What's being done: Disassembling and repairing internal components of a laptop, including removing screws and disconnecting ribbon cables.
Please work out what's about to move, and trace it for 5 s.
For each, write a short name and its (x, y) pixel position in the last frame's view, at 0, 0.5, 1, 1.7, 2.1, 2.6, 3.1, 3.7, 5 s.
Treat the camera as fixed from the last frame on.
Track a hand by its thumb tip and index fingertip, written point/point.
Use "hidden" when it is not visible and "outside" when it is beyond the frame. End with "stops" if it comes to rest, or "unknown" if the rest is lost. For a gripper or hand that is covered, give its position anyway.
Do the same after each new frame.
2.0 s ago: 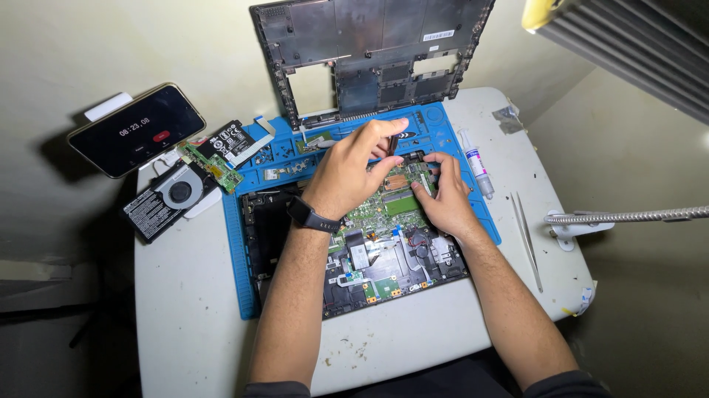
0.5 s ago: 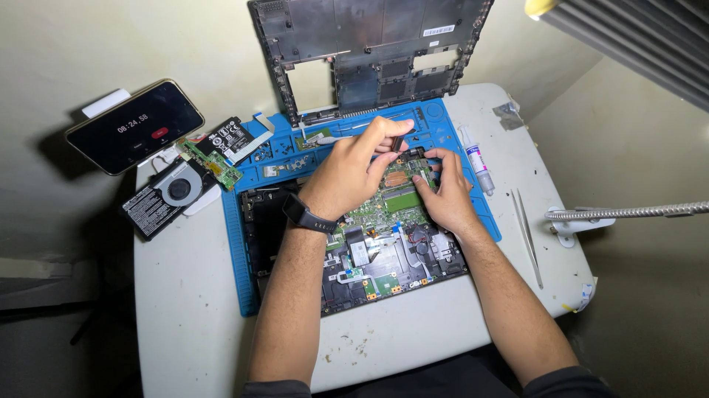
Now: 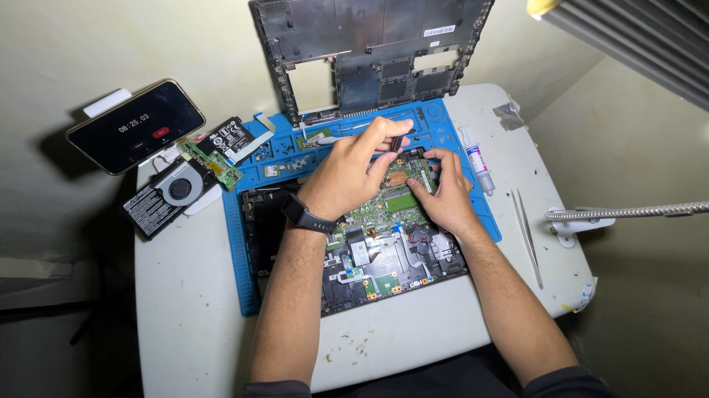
black precision screwdriver: (395, 146) (390, 145) (394, 146) (397, 148) (396, 147) (394, 146) (397, 133) (405, 136) (437, 124)
left hand: (398, 151)/(407, 126) (397, 155)/(400, 126) (400, 152)/(404, 127) (400, 155)/(408, 131) (393, 154)/(407, 122) (403, 159)/(411, 118) (397, 136)/(400, 102) (407, 138)/(411, 108) (437, 126)/(458, 97)
right hand: (411, 182)/(427, 157) (418, 177)/(428, 156) (413, 180)/(429, 156) (416, 178)/(428, 158) (422, 175)/(426, 158) (420, 176)/(413, 167) (421, 174)/(410, 169) (422, 174)/(412, 167) (424, 175)/(418, 162)

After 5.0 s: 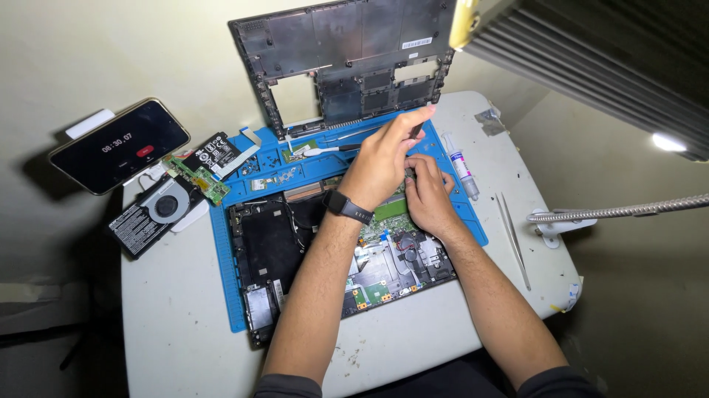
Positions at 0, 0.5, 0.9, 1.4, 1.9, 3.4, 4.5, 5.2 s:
left hand: (416, 134)/(434, 106) (411, 135)/(415, 103) (403, 133)/(418, 101) (409, 133)/(431, 102) (414, 140)/(427, 108) stops

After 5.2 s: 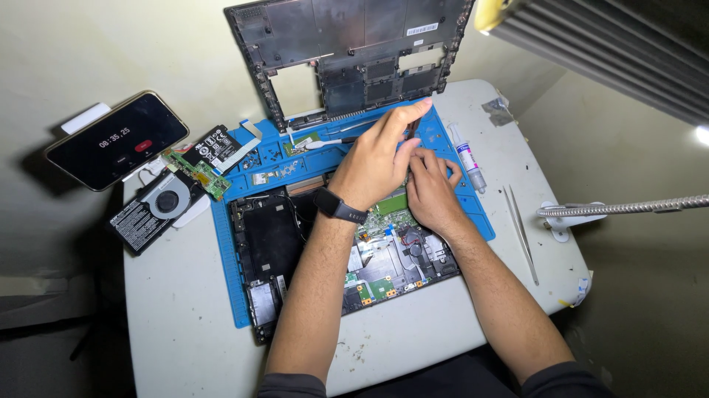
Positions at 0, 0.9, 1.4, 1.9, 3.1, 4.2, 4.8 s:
left hand: (421, 134)/(430, 99) (415, 128)/(419, 95) (410, 135)/(413, 99) (415, 134)/(420, 100) (424, 145)/(438, 114) (427, 149)/(441, 115) (426, 151)/(439, 118)

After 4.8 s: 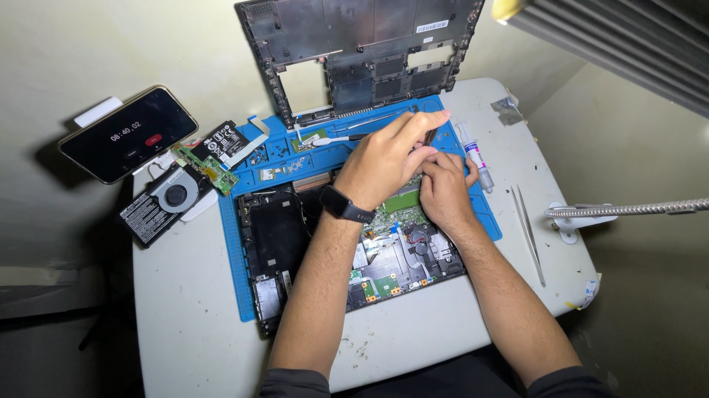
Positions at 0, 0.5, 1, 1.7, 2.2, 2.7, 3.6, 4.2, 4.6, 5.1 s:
black precision screwdriver: (429, 138) (428, 138) (427, 138) (430, 136) (410, 125) (377, 134) (385, 145) stops
left hand: (434, 148)/(448, 115) (437, 145)/(445, 119) (433, 144)/(443, 121) (437, 143)/(451, 115) (423, 129)/(428, 96) (383, 140)/(383, 106) (387, 153)/(393, 127) (386, 155)/(397, 128) stops
right hand: (427, 177)/(416, 179) (427, 177)/(415, 178) (426, 177)/(416, 178) (427, 177)/(416, 180) (420, 181)/(403, 174) (408, 194)/(382, 187) stops

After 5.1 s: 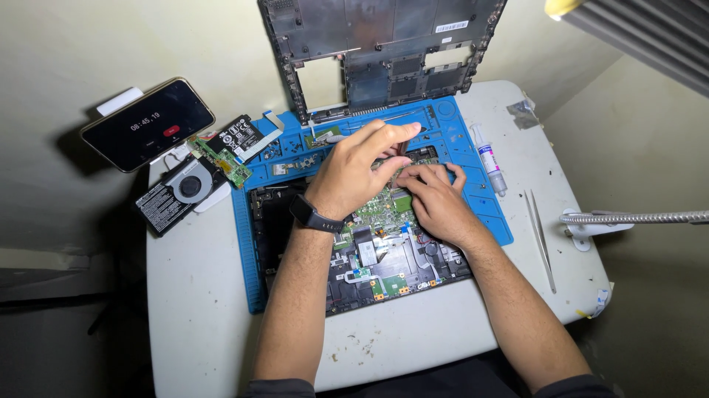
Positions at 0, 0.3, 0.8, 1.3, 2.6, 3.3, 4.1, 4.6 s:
black precision screwdriver: (402, 149) (405, 150) (405, 150) (406, 149) (403, 149) (401, 148) (400, 147) (390, 136)
left hand: (404, 158)/(416, 128) (407, 160)/(423, 127) (406, 157)/(420, 126) (407, 153)/(421, 122) (408, 159)/(416, 127) (400, 150)/(415, 122) (405, 152)/(415, 119) (393, 139)/(398, 107)

